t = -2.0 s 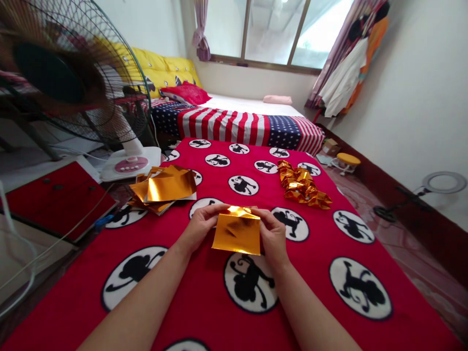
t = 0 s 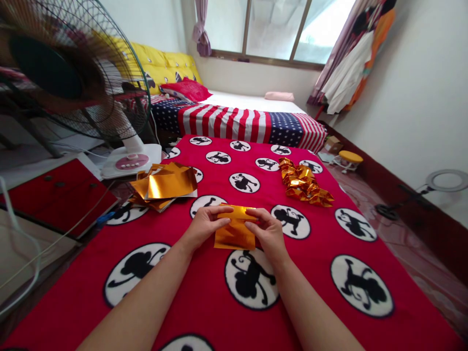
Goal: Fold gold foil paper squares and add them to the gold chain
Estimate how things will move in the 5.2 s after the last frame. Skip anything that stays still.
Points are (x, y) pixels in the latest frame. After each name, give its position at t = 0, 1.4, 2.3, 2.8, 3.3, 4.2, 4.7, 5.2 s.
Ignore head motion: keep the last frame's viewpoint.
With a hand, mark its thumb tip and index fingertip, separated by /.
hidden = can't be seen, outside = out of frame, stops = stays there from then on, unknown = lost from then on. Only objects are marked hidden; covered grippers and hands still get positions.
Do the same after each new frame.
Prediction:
gold foil paper sheet: (235, 228) (237, 221) (238, 219) (239, 219) (240, 221) (238, 222) (238, 223) (238, 226)
right hand: (246, 222)/(247, 211) (249, 217)/(257, 215) (251, 217)/(253, 218) (251, 216)/(257, 217) (251, 217)/(262, 210) (251, 217)/(258, 210) stops

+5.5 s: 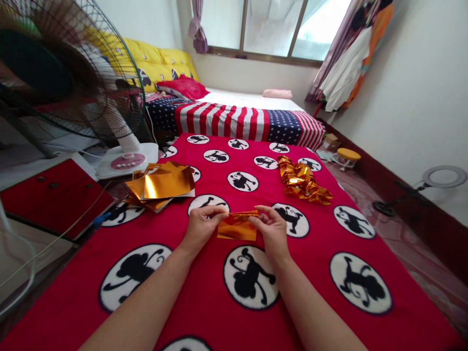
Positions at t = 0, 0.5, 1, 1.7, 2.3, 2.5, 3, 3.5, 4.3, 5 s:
gold foil paper sheet: (238, 225) (238, 227) (238, 227) (238, 229) (236, 232) (234, 234) (234, 237) (238, 231) stops
left hand: (228, 214)/(228, 213) (228, 214)/(228, 213) (228, 213)/(228, 213) (232, 211)/(229, 210) (234, 213)/(232, 208) (236, 217)/(234, 217) (236, 219)/(234, 222) (231, 216)/(229, 218) (235, 219)/(232, 225) (231, 216)/(230, 218)
right hand: (250, 217)/(256, 209) (250, 216)/(255, 214) (251, 214)/(255, 216) (251, 213)/(255, 218) (249, 215)/(251, 219) (247, 217)/(250, 220) (242, 221)/(247, 218) (247, 218)/(249, 221) stops

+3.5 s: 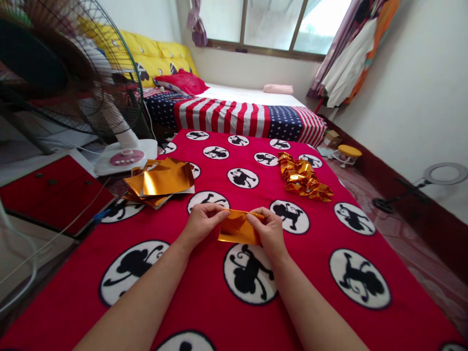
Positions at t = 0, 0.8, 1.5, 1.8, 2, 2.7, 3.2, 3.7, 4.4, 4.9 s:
gold foil paper sheet: (238, 227) (237, 232) (236, 229) (236, 229) (235, 232) (235, 234) (235, 230) (234, 230) (239, 222) (239, 218)
left hand: (231, 212)/(229, 214) (235, 216)/(232, 222) (231, 213)/(230, 215) (233, 213)/(231, 216) (236, 219)/(234, 220) (233, 219)/(236, 222) (230, 215)/(226, 223) (227, 213)/(226, 220) (228, 220)/(232, 213) (230, 217)/(231, 215)

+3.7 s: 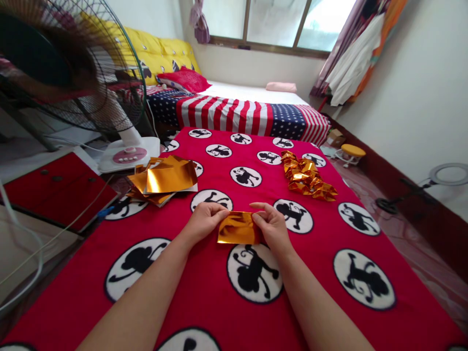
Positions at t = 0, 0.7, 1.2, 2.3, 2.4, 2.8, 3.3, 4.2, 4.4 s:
gold foil paper sheet: (238, 228) (243, 221) (243, 216) (243, 204) (243, 204) (242, 202) stops
left hand: (231, 212)/(230, 219) (232, 219)/(236, 212) (234, 215)/(235, 213) (234, 209)/(236, 206) (233, 208)/(235, 204) (230, 202)/(233, 203) (232, 207)/(232, 198) (221, 198)/(225, 190) (229, 204)/(226, 190)
right hand: (251, 214)/(250, 208) (255, 213)/(258, 212) (253, 213)/(255, 212) (252, 211)/(249, 217) (252, 210)/(250, 212) (253, 207)/(251, 212) (251, 211)/(250, 205) (253, 210)/(254, 218) (252, 210)/(252, 213)

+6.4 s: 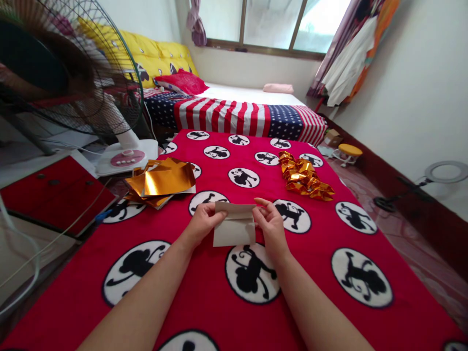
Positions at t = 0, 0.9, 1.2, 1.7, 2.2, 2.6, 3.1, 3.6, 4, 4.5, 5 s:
gold foil paper sheet: (235, 223) (234, 212) (234, 212) (233, 211) (236, 210) (243, 192) (241, 196) (238, 196) stops
left hand: (230, 213)/(230, 212) (223, 203)/(223, 199) (223, 203)/(223, 198) (214, 210)/(229, 208) (222, 226)/(240, 210) (231, 196)/(241, 186) (239, 210)/(245, 194) (230, 206)/(238, 202) (230, 203)/(233, 208) (229, 201)/(224, 201) (227, 201)/(226, 195)
right hand: (253, 209)/(256, 201) (256, 215)/(247, 208) (256, 217)/(245, 203) (251, 218)/(239, 217) (254, 215)/(245, 212) (260, 196)/(250, 190) (249, 206)/(245, 203) (248, 206)/(244, 206) (250, 205)/(250, 212) (248, 204)/(252, 209) (251, 202)/(253, 209)

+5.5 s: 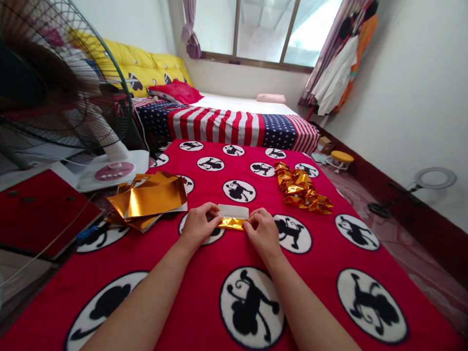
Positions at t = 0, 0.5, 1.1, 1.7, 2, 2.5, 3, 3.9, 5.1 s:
left hand: (222, 217)/(220, 212) (221, 216)/(221, 212) (224, 217)/(220, 218) (226, 213)/(220, 204) (226, 214)/(222, 204) (228, 219)/(221, 202) (227, 215)/(224, 210) (224, 218)/(220, 212) (230, 225)/(231, 223)
right hand: (247, 222)/(249, 228) (248, 222)/(248, 227) (249, 218)/(250, 223) (249, 216)/(254, 220) (249, 215)/(253, 210) (249, 215)/(251, 216) (248, 216)/(250, 217) (247, 222)/(247, 225) (237, 223)/(241, 223)

